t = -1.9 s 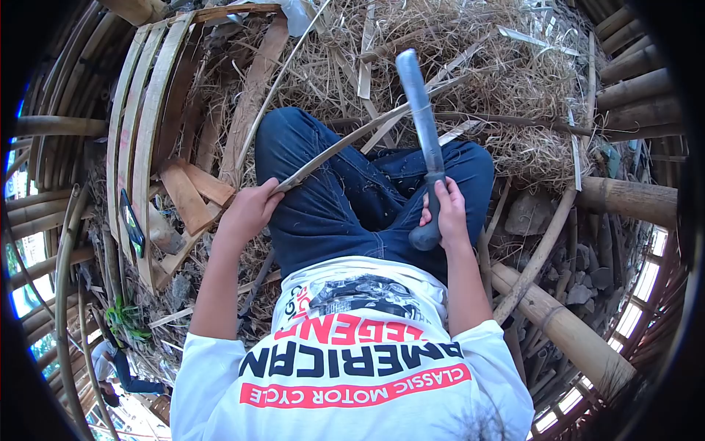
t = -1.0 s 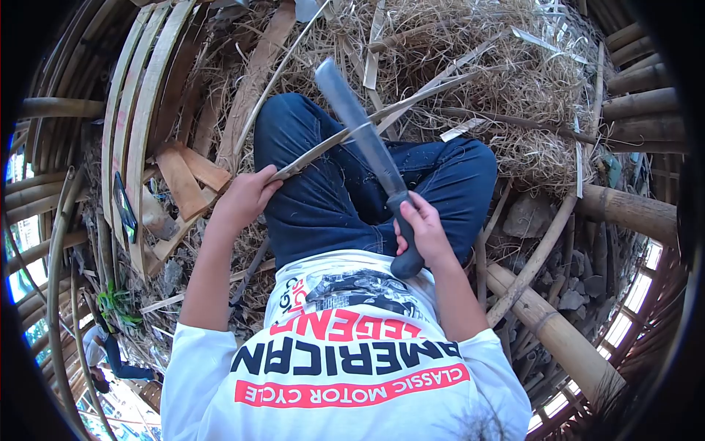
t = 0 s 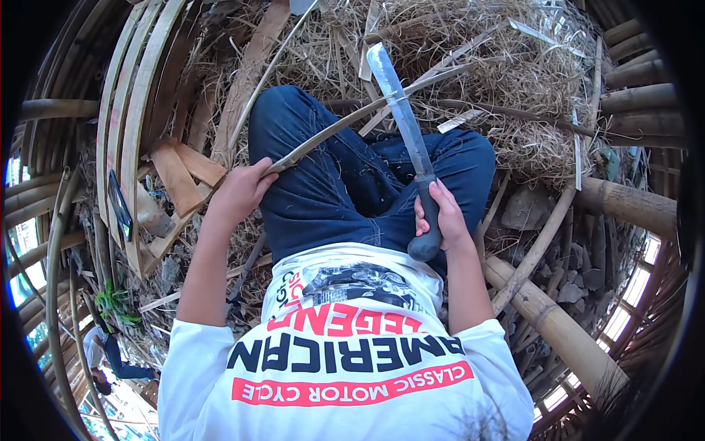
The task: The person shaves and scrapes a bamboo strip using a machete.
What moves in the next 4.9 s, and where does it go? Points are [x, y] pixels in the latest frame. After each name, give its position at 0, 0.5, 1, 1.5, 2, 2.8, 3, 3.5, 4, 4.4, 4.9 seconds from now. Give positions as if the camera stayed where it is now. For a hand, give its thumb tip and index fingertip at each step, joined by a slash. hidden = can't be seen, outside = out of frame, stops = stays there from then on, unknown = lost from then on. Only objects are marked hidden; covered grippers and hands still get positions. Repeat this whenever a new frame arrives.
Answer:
machete with black handle: [412, 137] [407, 131] [398, 129] [393, 135] [305, 161] [419, 130] [443, 117] [342, 169] [425, 124] [354, 168] [390, 130]
long thin bamboo strip: [361, 114] [362, 111] [358, 113] [357, 113] [375, 137] [372, 151] [380, 148] [391, 143] [388, 145] [397, 145] [390, 148]
left hand: [276, 177]/[268, 172] [276, 175]/[267, 171] [275, 174]/[267, 170] [273, 178]/[264, 176] [303, 214]/[299, 208] [296, 233]/[291, 237] [304, 229]/[297, 231] [315, 230]/[308, 231] [305, 235]/[306, 243] [314, 237]/[312, 236] [313, 229]/[307, 232]
right hand: [430, 183]/[419, 183] [412, 190]/[413, 179] [406, 196]/[423, 171] [407, 208]/[420, 182] [373, 229]/[380, 207] [453, 197]/[466, 189] [472, 188]/[484, 180] [410, 211]/[416, 196] [459, 189]/[470, 179] [422, 213]/[429, 201] [435, 206]/[450, 193]

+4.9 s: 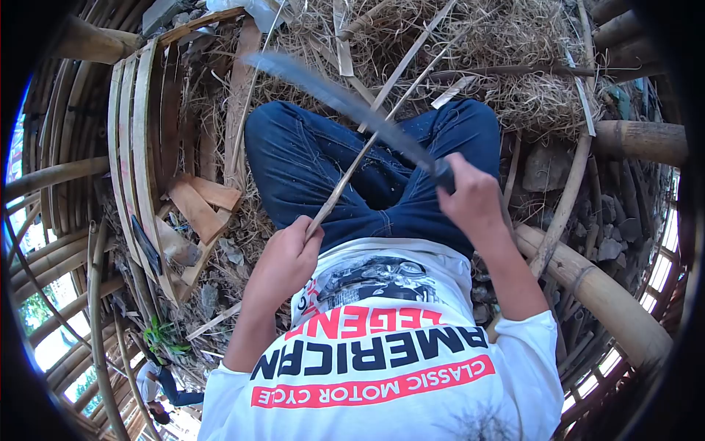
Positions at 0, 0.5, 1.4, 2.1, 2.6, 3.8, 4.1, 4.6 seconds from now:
machete with black handle: [372, 119] [355, 143] [424, 85] [360, 136] [427, 80] [335, 158] [465, 66] [336, 170]
long thin bamboo strip: [374, 137] [377, 133] [371, 143] [386, 133] [372, 143] [384, 133] [401, 138] [385, 131]
left hand: [316, 232]/[312, 236] [316, 233]/[310, 238] [308, 249]/[308, 248] [328, 239]/[330, 245] [316, 240]/[311, 239] [316, 238]/[311, 233] [324, 251]/[315, 247] [324, 229]/[313, 231]
right hand: [438, 185]/[448, 168] [435, 169]/[434, 154] [467, 144]/[475, 137] [433, 171]/[437, 161] [470, 151]/[480, 139] [415, 197]/[422, 184] [497, 135]/[507, 128] [409, 211]/[418, 201]

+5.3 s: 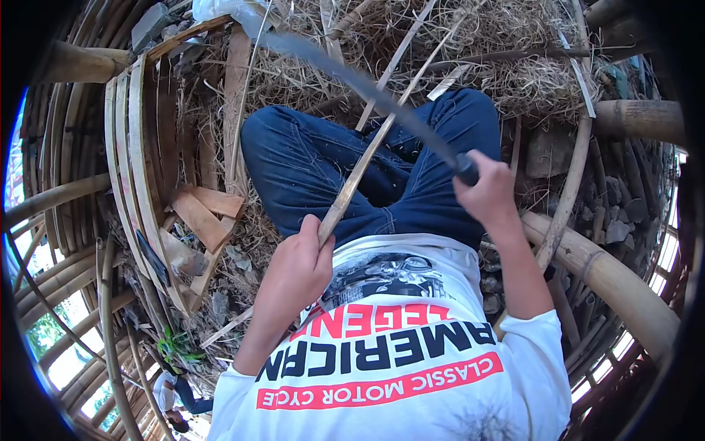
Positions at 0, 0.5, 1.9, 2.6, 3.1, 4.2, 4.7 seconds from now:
machete with black handle: [386, 101] [384, 111] [348, 152] [344, 149] [400, 88] [313, 175] [412, 128]
left hand: [329, 238]/[318, 240] [329, 239]/[319, 241] [332, 240]/[324, 243] [325, 237]/[318, 241] [332, 234]/[329, 240] [336, 240]/[338, 245] [338, 252]/[334, 250]
right hand: [457, 173]/[464, 164] [458, 145]/[464, 142] [427, 186]/[429, 178] [421, 186]/[425, 176] [462, 156]/[465, 149] [387, 227]/[398, 210] [431, 167]/[430, 185]

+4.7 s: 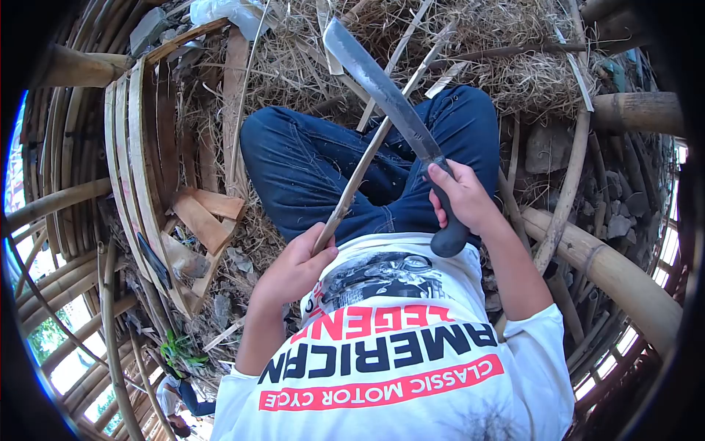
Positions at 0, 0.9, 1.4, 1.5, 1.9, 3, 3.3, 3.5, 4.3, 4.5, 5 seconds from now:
machete with black handle: [410, 125] [411, 131] [343, 133] [317, 165] [328, 178] [339, 182] [346, 182] [388, 140] [360, 160] [403, 113] [419, 104]
long thin bamboo strip: [379, 136] [377, 137] [379, 139] [376, 143] [385, 147] [374, 157] [375, 158] [375, 163] [368, 154] [364, 162] [362, 167]
left hand: [338, 250]/[334, 248] [335, 243]/[329, 244] [348, 245]/[331, 244] [348, 245]/[333, 242] [350, 242]/[337, 235] [341, 242]/[332, 235] [338, 242]/[328, 240] [339, 249]/[328, 252] [329, 242]/[321, 246] [330, 249]/[322, 254] [328, 251]/[320, 256]
right hand: [429, 162]/[429, 181] [436, 164]/[432, 184] [410, 216]/[416, 188] [404, 219]/[403, 191] [403, 222]/[414, 211] [424, 221]/[427, 215] [432, 212]/[435, 208] [459, 192]/[461, 187] [440, 196]/[446, 191] [452, 170]/[458, 167] [455, 162]/[462, 160]

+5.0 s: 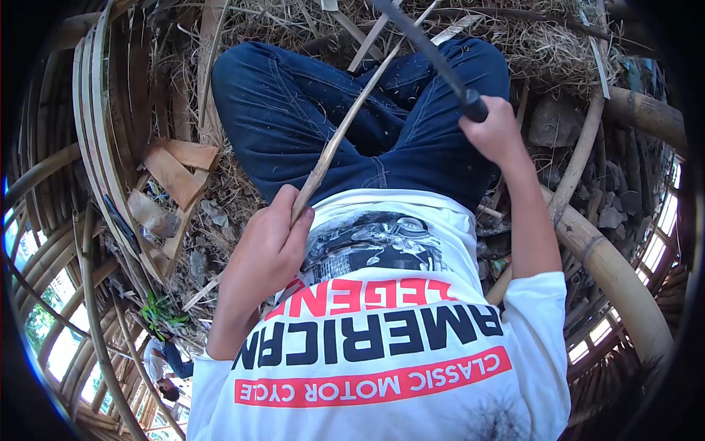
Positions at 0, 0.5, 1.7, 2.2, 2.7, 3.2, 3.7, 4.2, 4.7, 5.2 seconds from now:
machete with black handle: [426, 46] [420, 44] [371, 62] [330, 105] [351, 63] [323, 94] [313, 117] [368, 63] [344, 80] [357, 57]
long thin bamboo strip: [355, 108] [363, 103] [357, 100] [365, 102] [361, 101] [358, 94] [350, 102] [354, 101] stops
left hand: [307, 210]/[296, 215] [313, 205]/[303, 209] [310, 200]/[300, 204] [313, 204]/[303, 205] [315, 202]/[304, 205] [312, 194]/[300, 194] [300, 200]/[291, 204] [307, 202]/[298, 207] [309, 203]/[299, 207] [307, 208]/[296, 214]
right hand: [463, 117]/[469, 116] [467, 121]/[472, 119] [446, 142]/[451, 137] [430, 166]/[435, 161] [432, 145]/[437, 143] [418, 153]/[422, 150] [415, 164]/[420, 158] [432, 140]/[436, 136] [438, 140]/[444, 136] [438, 135]/[442, 133]

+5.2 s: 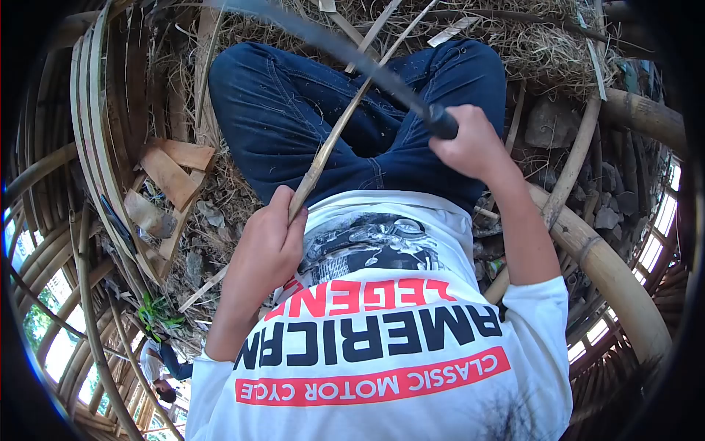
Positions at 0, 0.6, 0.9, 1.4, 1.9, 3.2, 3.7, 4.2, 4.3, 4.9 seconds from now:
machete with black handle: [355, 58] [361, 63] [329, 102] [337, 100] [318, 110] [352, 55] [389, 19] [397, 19] [395, 25] [384, 40]
long thin bamboo strip: [352, 105] [357, 98] [360, 96] [368, 93] [364, 90] [367, 81] [375, 75] [380, 62] [370, 68] [349, 79]
left hand: [303, 209]/[293, 215] [303, 199]/[290, 199] [307, 192]/[283, 193] [314, 193]/[287, 194] [309, 190]/[284, 195] [311, 188]/[288, 192] [313, 192]/[287, 197] [311, 190]/[290, 198] [308, 186]/[296, 196] [287, 214]/[306, 180]
right hand: [435, 137]/[439, 134] [442, 137]/[447, 136] [422, 163]/[427, 161] [430, 158]/[436, 156] [420, 153]/[426, 150] [433, 129]/[438, 126] [455, 101]/[460, 100] [456, 99]/[463, 99] [450, 102]/[456, 98] [422, 115]/[410, 119]

